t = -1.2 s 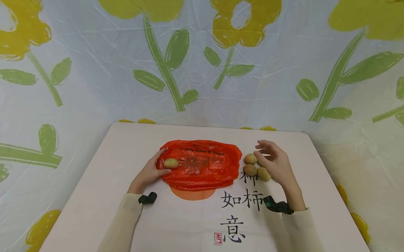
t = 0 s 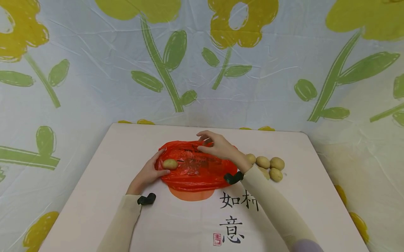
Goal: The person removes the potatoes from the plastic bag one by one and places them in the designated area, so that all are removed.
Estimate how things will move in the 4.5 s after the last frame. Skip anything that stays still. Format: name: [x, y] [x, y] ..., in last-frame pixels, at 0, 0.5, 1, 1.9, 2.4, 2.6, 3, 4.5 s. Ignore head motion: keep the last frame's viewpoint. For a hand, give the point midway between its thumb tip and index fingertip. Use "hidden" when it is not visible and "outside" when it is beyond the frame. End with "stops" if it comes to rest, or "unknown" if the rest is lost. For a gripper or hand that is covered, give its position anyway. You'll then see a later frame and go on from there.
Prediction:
small yellow potato: [170, 164] [170, 164] [170, 164] [170, 164] [170, 164] [170, 164] [170, 164] [181, 158]
right hand: [198, 143] [186, 146] [178, 152] [170, 162] [170, 164] [170, 164] [171, 164] [181, 159]

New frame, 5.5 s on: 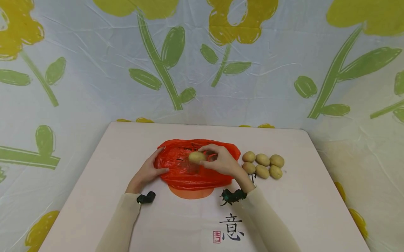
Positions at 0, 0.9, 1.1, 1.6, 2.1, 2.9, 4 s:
small yellow potato: [197, 157] [215, 159] [220, 159] [235, 159] [250, 162] [254, 173] [251, 181]
right hand: [200, 159] [218, 161] [223, 161] [239, 161] [254, 164] [257, 175] [255, 181]

